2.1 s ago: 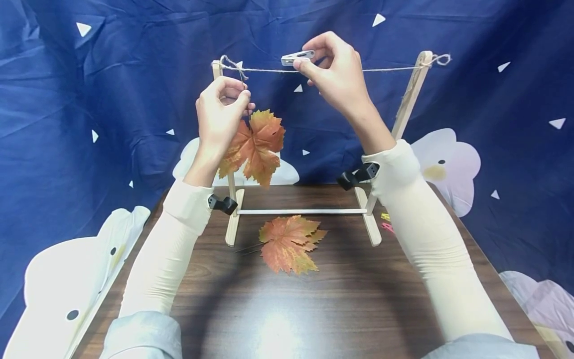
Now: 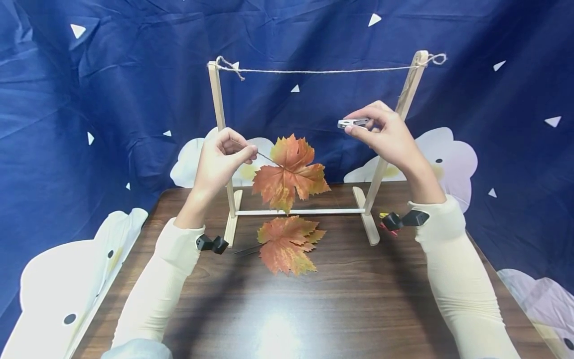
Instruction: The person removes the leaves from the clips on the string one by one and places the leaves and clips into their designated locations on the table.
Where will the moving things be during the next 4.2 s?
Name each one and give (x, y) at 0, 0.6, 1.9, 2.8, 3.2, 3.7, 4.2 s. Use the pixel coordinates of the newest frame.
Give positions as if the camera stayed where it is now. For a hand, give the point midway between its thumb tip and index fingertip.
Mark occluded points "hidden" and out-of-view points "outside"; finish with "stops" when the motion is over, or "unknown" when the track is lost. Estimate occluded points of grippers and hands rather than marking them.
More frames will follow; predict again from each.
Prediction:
orange maple leaf: (290, 174) (291, 182) (293, 216) (292, 240) (290, 246) stops
pale blue clothespin: (353, 124) (376, 140) (401, 179) (408, 200) (408, 205) (409, 206) (410, 210)
left hand: (258, 148) (252, 167) (253, 208) (254, 237) (257, 246) (261, 255) (259, 259)
right hand: (352, 125) (376, 142) (401, 181) (409, 201) (411, 207) (411, 207) (413, 211)

